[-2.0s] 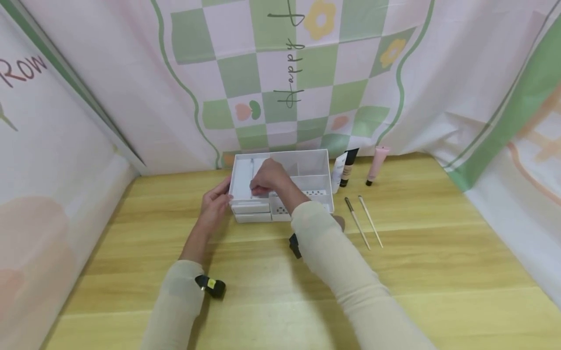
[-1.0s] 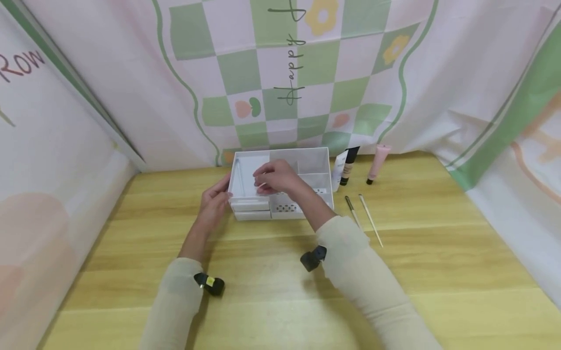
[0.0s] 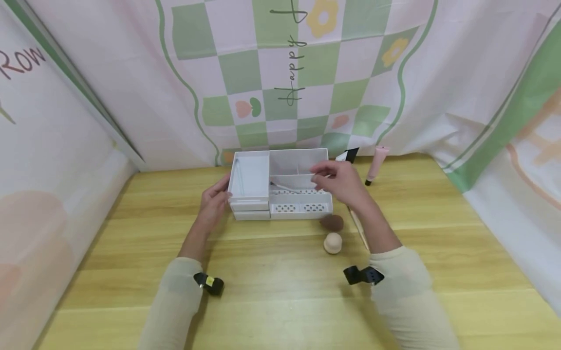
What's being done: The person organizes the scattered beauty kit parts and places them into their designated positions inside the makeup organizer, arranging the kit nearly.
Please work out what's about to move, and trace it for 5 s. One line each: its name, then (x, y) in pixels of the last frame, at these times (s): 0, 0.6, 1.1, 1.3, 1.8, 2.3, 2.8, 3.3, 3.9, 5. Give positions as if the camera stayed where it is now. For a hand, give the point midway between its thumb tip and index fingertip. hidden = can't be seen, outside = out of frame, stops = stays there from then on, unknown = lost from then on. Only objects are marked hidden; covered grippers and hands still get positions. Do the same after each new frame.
slim white makeup brush: (361, 231) (361, 231) (361, 231) (361, 231) (361, 231) (373, 224) stops
right hand: (324, 175) (375, 188) (384, 209) (383, 216) (381, 222) (379, 223) (380, 223) (379, 223) (381, 223) (382, 219)

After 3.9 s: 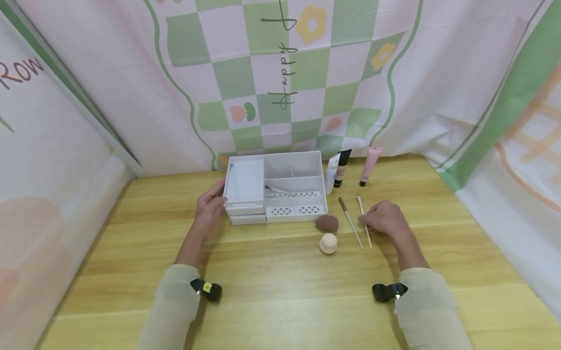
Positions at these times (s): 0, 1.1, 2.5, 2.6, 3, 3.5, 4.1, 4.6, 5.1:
slim white makeup brush: (365, 221) (365, 221) (344, 205) (341, 203) (332, 199) (321, 194) (308, 187) (296, 185) (277, 182)
right hand: (375, 223) (377, 219) (359, 206) (356, 204) (348, 199) (336, 195) (322, 187) (309, 182) (291, 179)

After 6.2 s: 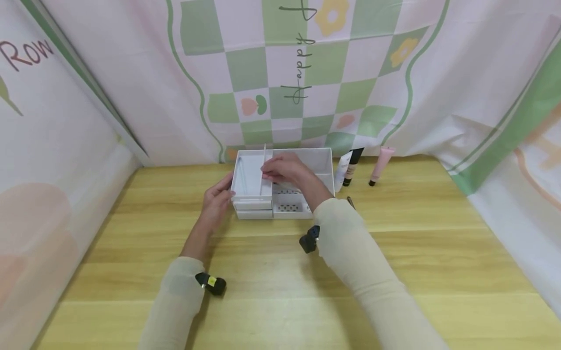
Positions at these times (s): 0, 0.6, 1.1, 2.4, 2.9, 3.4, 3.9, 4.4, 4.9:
makeup brush with dark tip: (351, 201) (351, 201) (351, 201) (351, 201) (351, 201) (351, 201) (351, 201) (351, 201) (364, 233)
right hand: (273, 169) (268, 173) (268, 176) (270, 172) (290, 171) (335, 182) (375, 211) (380, 235) (377, 238)

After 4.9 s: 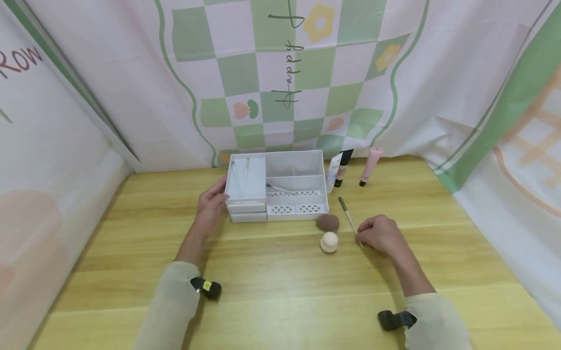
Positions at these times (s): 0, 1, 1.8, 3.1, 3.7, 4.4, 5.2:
makeup brush with dark tip: (352, 222) (355, 222) (356, 220) (346, 201) (333, 193) (299, 182) (270, 181)
right hand: (368, 236) (367, 238) (370, 236) (360, 218) (345, 211) (312, 198) (282, 191)

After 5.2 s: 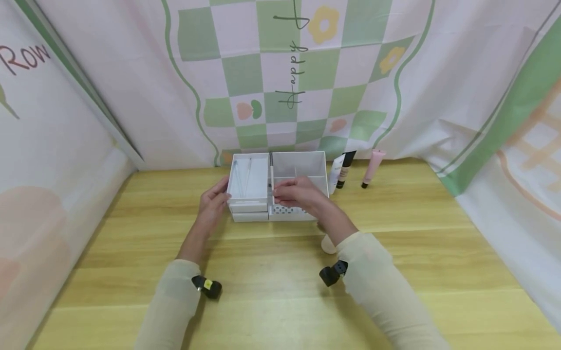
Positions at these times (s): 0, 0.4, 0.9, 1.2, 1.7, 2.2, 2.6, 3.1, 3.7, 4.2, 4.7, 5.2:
makeup brush with dark tip: (273, 181) (265, 179) (264, 177) (266, 176) (266, 176) (265, 175) (263, 176) (260, 176) (266, 176) stops
right hand: (284, 192) (277, 187) (275, 185) (278, 186) (278, 186) (278, 185) (277, 186) (273, 186) (275, 186) (293, 181) (325, 189) (341, 211)

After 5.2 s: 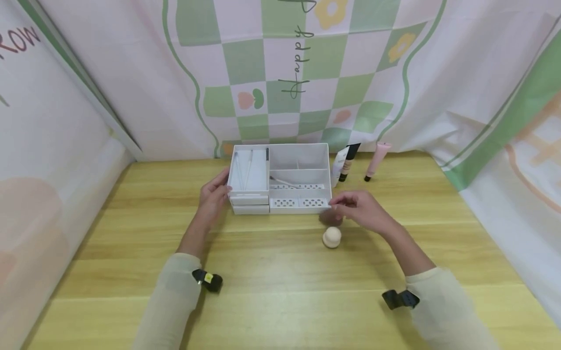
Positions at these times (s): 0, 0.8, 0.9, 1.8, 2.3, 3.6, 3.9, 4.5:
beige makeup sponge: (331, 237) (332, 238) (331, 238) (333, 235) (332, 233) (324, 213) (320, 207) (311, 198)
right hand: (344, 206) (347, 236) (346, 237) (346, 234) (345, 232) (336, 212) (332, 206) (323, 197)

